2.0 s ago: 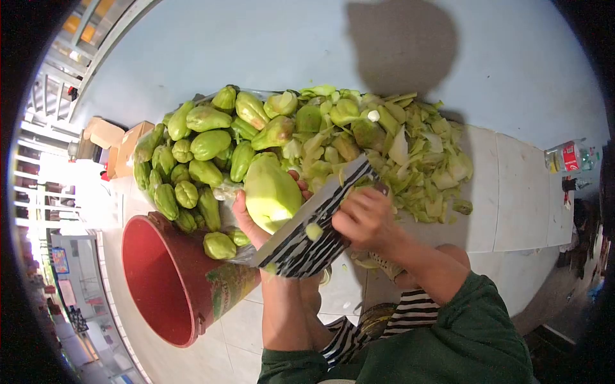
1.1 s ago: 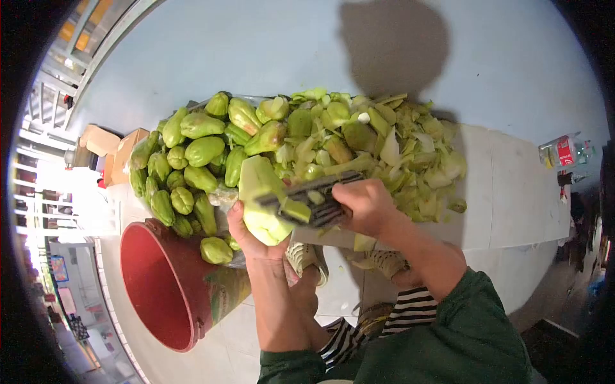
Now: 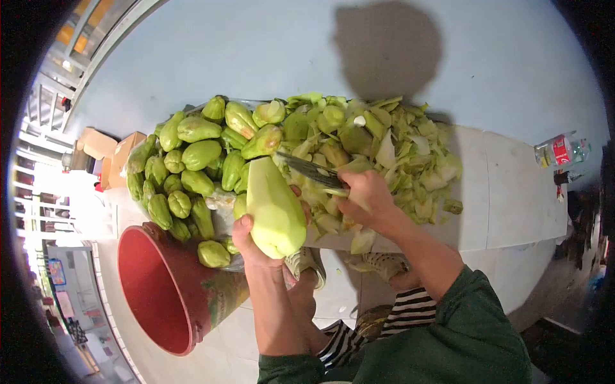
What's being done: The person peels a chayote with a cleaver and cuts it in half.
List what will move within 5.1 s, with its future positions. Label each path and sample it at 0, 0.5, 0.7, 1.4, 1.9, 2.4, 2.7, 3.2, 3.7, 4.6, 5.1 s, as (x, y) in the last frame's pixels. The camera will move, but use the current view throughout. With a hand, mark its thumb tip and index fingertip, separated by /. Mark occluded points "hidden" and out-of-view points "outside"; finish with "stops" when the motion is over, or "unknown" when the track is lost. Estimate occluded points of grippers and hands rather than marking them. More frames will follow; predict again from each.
large peeled pale green chayote: (275, 207) (260, 199) (263, 202) (259, 200) (252, 207) (268, 209) (277, 208) (269, 201) (269, 198) (259, 207) (268, 209)
cleaver with black striped blade: (312, 173) (305, 214) (297, 231) (298, 226) (310, 203) (306, 206) (306, 199) (325, 153) (300, 229) (311, 199) (313, 192)
left hand: (243, 217)/(274, 176) (229, 200)/(259, 175) (233, 201)/(270, 178) (232, 205)/(261, 177) (221, 206)/(246, 175) (240, 209)/(266, 177) (252, 209)/(272, 177) (240, 203)/(268, 168) (241, 201)/(271, 173) (228, 207)/(248, 180) (237, 213)/(260, 180)
right hand: (342, 192)/(344, 183) (335, 212)/(340, 206) (329, 231)/(331, 225) (328, 222)/(336, 217) (328, 208)/(337, 204) (327, 209)/(337, 201) (332, 207)/(338, 199) (337, 187)/(345, 183) (330, 227)/(335, 221) (328, 209)/(340, 202) (332, 202)/(339, 193)

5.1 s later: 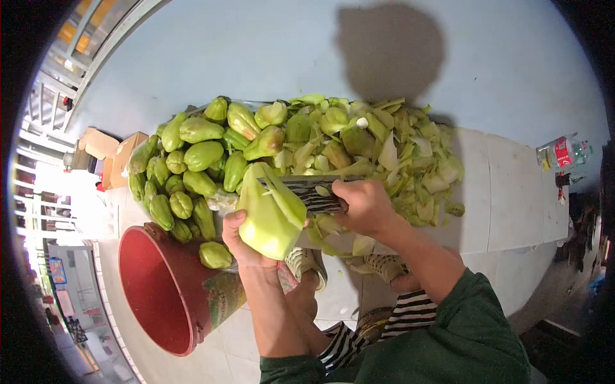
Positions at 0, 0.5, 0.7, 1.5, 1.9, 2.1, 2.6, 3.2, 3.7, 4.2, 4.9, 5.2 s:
large peeled pale green chayote: (270, 211) (272, 200) (264, 201) (271, 201) (285, 207) (273, 205) (272, 197) (266, 194) (270, 205) (283, 207) (286, 199) (280, 193)
cleaver with black striped blade: (315, 194) (319, 168) (312, 200) (307, 210) (315, 174) (318, 169) (317, 222) (310, 215) (309, 202) (313, 202) (351, 142) (323, 198)
left hand: (239, 215)/(263, 182) (237, 200)/(260, 171) (237, 197)/(260, 172) (241, 204)/(267, 176) (254, 209)/(286, 177) (236, 207)/(276, 169) (238, 197)/(276, 175) (235, 196)/(266, 177) (235, 202)/(261, 183) (243, 197)/(267, 179) (241, 200)/(287, 170) (245, 197)/(282, 166)
right hand: (334, 204)/(342, 196) (343, 194)/(347, 188) (337, 204)/(344, 198) (330, 208)/(340, 204) (335, 193)/(339, 184) (340, 194)/(344, 187) (346, 217)/(352, 208) (339, 215)/(348, 211) (328, 213)/(342, 208) (335, 202)/(342, 196) (357, 174)/(364, 174) (348, 201)/(359, 193)

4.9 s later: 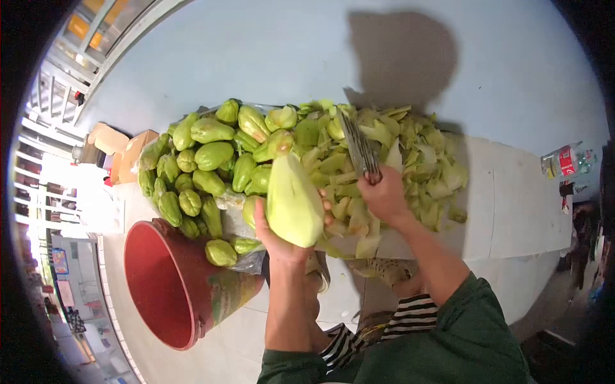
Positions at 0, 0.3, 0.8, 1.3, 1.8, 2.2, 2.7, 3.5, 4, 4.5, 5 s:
large peeled pale green chayote: (293, 200) (288, 193) (286, 190) (288, 197) (291, 194) (281, 195) (284, 189) (276, 196) (257, 205) (267, 205) (263, 207)
cleaver with black striped blade: (357, 147) (328, 200) (319, 217) (320, 200) (322, 202) (318, 200) (311, 208) (340, 162) (323, 216) (314, 209) (336, 209)
left hand: (251, 199)/(295, 172) (255, 196)/(291, 168) (259, 199)/(292, 174) (257, 201)/(283, 178) (263, 196)/(292, 175) (253, 196)/(280, 174) (255, 196)/(281, 177) (245, 195)/(264, 175) (224, 196)/(242, 184) (235, 194)/(254, 182) (227, 198)/(245, 182)
right hand: (362, 178)/(369, 178) (353, 203)/(363, 196) (346, 210)/(355, 205) (345, 201)/(353, 199) (347, 204)/(357, 201) (344, 200)/(352, 198) (340, 200)/(347, 197) (349, 189)/(358, 190) (327, 241)/(335, 239) (317, 236)/(326, 232) (334, 242)/(342, 232)

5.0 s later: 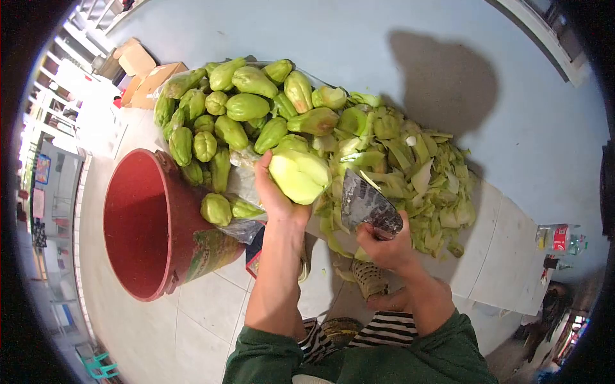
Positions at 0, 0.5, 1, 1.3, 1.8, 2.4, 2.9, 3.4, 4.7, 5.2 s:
large peeled pale green chayote: (300, 176) (308, 182) (312, 183) (314, 183) (335, 177) (355, 185) (341, 192) (337, 189) (355, 181) (351, 184)
cleaver with black striped blade: (367, 204) (356, 202) (354, 201) (353, 197) (386, 186) (393, 184) (378, 194) (365, 191) (372, 190) (363, 196)
left hand: (266, 152)/(290, 143) (280, 155)/(301, 148) (286, 156)/(304, 152) (288, 156)/(306, 155) (311, 165)/(314, 160) (352, 194)/(348, 178) (338, 201)/(333, 182) (338, 199)/(334, 179) (359, 188)/(351, 172) (354, 193)/(346, 176)
right hand: (354, 234)/(365, 228) (347, 235)/(362, 228) (345, 236)/(352, 239) (346, 230)/(354, 233) (401, 201)/(398, 201) (401, 200)/(395, 195) (388, 206)/(382, 205) (373, 208)/(370, 206) (377, 206)/(372, 199) (366, 214)/(367, 193)

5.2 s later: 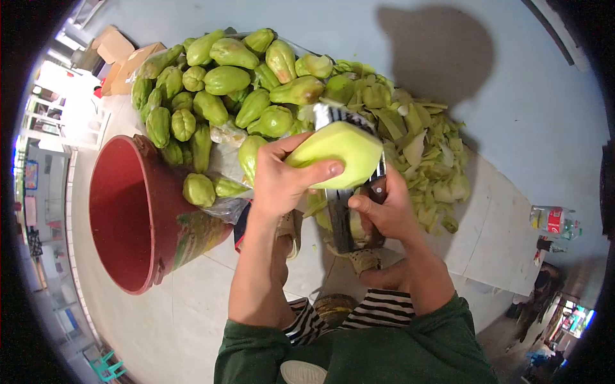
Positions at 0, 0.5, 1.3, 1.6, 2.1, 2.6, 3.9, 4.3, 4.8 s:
large peeled pale green chayote: (338, 156) (346, 152) (336, 163) (335, 162) (332, 155) (328, 168) (336, 164) stops
cleaver with black striped blade: (352, 168) (357, 170) (350, 179) (347, 179) (345, 177) (353, 184) (346, 190) (350, 188) (354, 191)
left hand: (341, 165)/(332, 147) (350, 155)/(336, 137) (342, 163)/(336, 144) (345, 166)/(338, 144) (340, 153)/(334, 139) (329, 157)/(329, 138) (332, 162)/(330, 136) (352, 165)/(341, 129) (351, 170)/(341, 137)
right hand: (355, 189)/(357, 165) (345, 189)/(356, 174) (344, 202)/(357, 170) (331, 209)/(349, 172) (322, 209)/(346, 175) (335, 221)/(345, 176) (332, 215)/(345, 179) (334, 213)/(347, 175) (344, 218)/(352, 178)

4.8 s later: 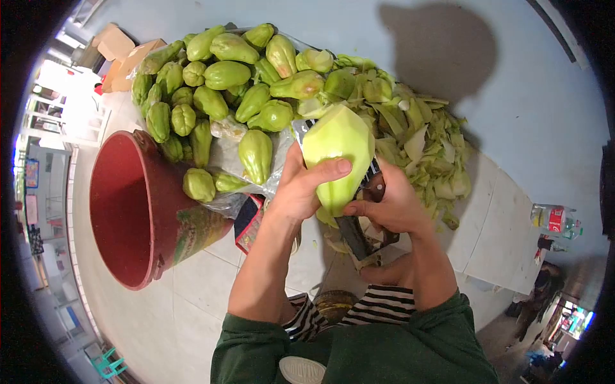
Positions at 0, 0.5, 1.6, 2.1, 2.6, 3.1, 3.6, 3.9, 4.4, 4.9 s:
large peeled pale green chayote: (338, 156) (367, 130) (345, 138) (347, 142) (347, 145) (352, 147) (342, 142) (339, 167) (320, 179) (304, 199)
cleaver with black striped blade: (354, 185) (367, 155) (361, 126) (369, 153) (361, 161) (365, 165) (352, 156) (355, 149) (408, 166) (402, 242)
left hand: (350, 163)/(341, 130) (343, 136)/(328, 117) (350, 136)/(332, 128) (357, 140)/(343, 140) (356, 139)/(334, 139) (360, 146)/(338, 138) (346, 152)/(326, 134) (325, 171)/(326, 148) (292, 183)/(289, 143) (274, 190)/(270, 161)
right hand: (343, 212)/(352, 172) (357, 176)/(373, 163) (371, 149)/(383, 142) (373, 172)/(382, 159) (365, 180)/(374, 170) (357, 183)/(363, 172) (361, 177)/(362, 167) (368, 173)/(374, 160) (414, 197)/(424, 185) (400, 265)/(410, 248)

